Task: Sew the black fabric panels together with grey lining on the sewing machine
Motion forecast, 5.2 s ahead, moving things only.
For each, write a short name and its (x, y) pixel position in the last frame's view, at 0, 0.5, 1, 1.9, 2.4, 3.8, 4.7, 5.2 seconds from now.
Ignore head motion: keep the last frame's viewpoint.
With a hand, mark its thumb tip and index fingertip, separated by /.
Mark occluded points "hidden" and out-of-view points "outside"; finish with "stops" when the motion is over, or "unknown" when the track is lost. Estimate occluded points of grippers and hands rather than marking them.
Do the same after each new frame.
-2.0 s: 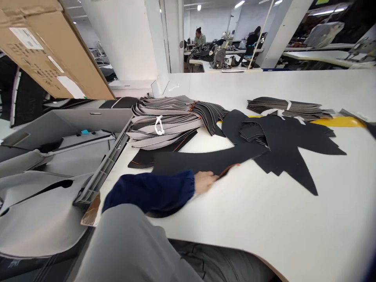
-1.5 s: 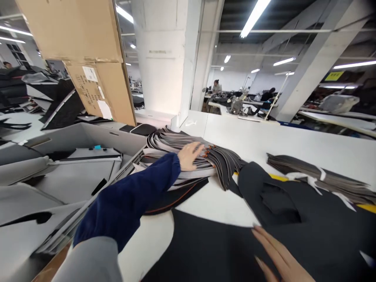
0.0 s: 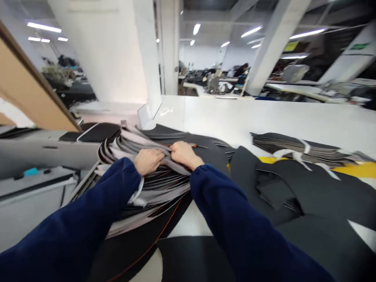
stack of black panels with orange piping: (162, 153) outside outside hidden outside outside stops
left hand: (165, 161)/(161, 161) outside (209, 261)/(202, 218) unknown
right hand: (175, 153)/(173, 153) outside unknown

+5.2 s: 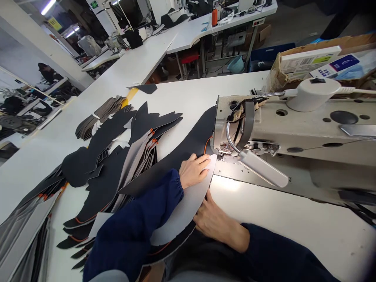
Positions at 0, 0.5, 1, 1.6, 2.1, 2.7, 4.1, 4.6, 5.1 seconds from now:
black panel with orange piping: (176, 163) (180, 162) (182, 160) (180, 165) (183, 153) (185, 144) (183, 130) stops
grey lining piece: (188, 202) (192, 200) (195, 198) (197, 177) (201, 164) (200, 157) (203, 137) (200, 133) (199, 131)
left hand: (208, 170)/(211, 161) (215, 166)/(218, 158) (218, 169)/(217, 159) (211, 191)/(216, 173) (216, 187)/(216, 176) (214, 183)/(216, 174) (213, 171)/(216, 169) (215, 172)/(217, 170) (206, 175)/(212, 171)
right hand: (194, 222)/(194, 217) (199, 219)/(196, 208) (202, 217)/(200, 210) (200, 234)/(199, 216) (213, 212)/(205, 199) (209, 208)/(203, 196) (206, 192)/(202, 191) (213, 184)/(208, 180) (211, 180)/(212, 172)

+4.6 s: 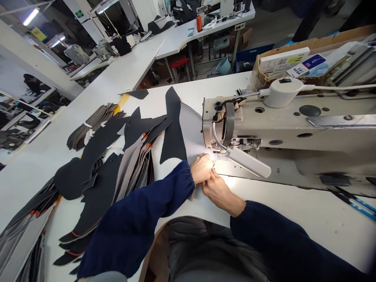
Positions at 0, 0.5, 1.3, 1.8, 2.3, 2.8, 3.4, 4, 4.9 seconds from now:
black panel with orange piping: (173, 132) (173, 132) (170, 134) (170, 133) (170, 131) (169, 130) (168, 130) (168, 130) (165, 144)
grey lining piece: (193, 133) (191, 132) (190, 132) (191, 129) (190, 126) (190, 124) (190, 125) (189, 124) (191, 152)
left hand: (210, 169)/(211, 168) (202, 173)/(207, 170) (205, 168)/(209, 165) (208, 163)/(212, 157) (211, 159)/(212, 153) (210, 160)/(212, 154) (208, 158)/(212, 154) (209, 158)/(212, 154) (185, 182)/(191, 179)
right hand: (209, 182)/(204, 178) (206, 178)/(207, 170) (215, 170)/(214, 165) (218, 164)/(217, 159) (221, 172)/(219, 165) (222, 172)/(218, 166) (222, 172)/(218, 166) (222, 171)/(219, 166) (205, 191)/(200, 177)

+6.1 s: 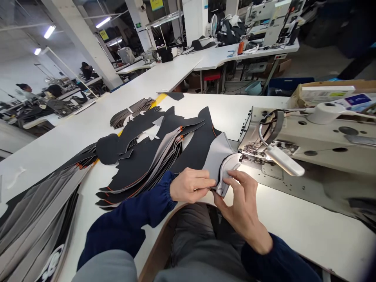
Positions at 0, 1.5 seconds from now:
black panel with orange piping: (199, 145) (212, 182)
grey lining piece: (220, 161) (262, 219)
left hand: (209, 184)/(214, 188) outside

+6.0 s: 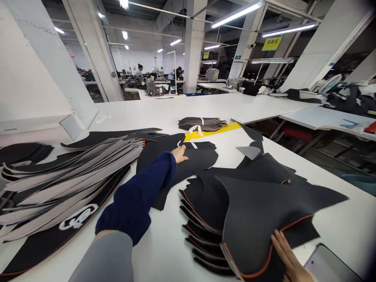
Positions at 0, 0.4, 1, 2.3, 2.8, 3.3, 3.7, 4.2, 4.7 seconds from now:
black panel with orange piping: hidden (239, 209) (268, 240) (290, 269) (287, 263) (287, 277) (290, 265) (300, 250) (318, 247)
grey lining piece: (162, 161) (177, 154) outside outside outside outside outside outside outside
left hand: (189, 158)/(186, 149) (176, 152)/(174, 148) outside outside outside outside outside outside outside

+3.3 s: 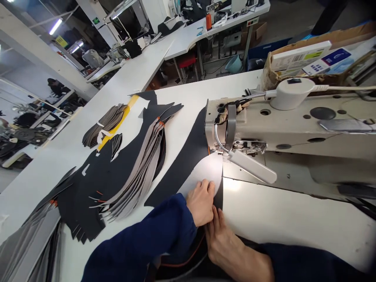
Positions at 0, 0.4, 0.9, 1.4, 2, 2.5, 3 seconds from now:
black panel with orange piping: (183, 168) (183, 161) (183, 148) (185, 137) (183, 134) (181, 133) (179, 129)
grey lining piece: (200, 179) (200, 166) (201, 161) (200, 156) (199, 147) (199, 142) (198, 137)
left hand: (211, 207)/(213, 184) (213, 187)/(215, 168) (215, 186)/(216, 174) (210, 181)/(213, 174) (213, 175)/(215, 172) (210, 177)/(210, 175) (214, 170)/(214, 168)
right hand: (206, 239)/(203, 220) (206, 226)/(202, 210) (212, 214)/(206, 205) (208, 202)/(204, 194) (207, 200)/(201, 197) (204, 194)/(201, 188) (210, 185)/(205, 182)

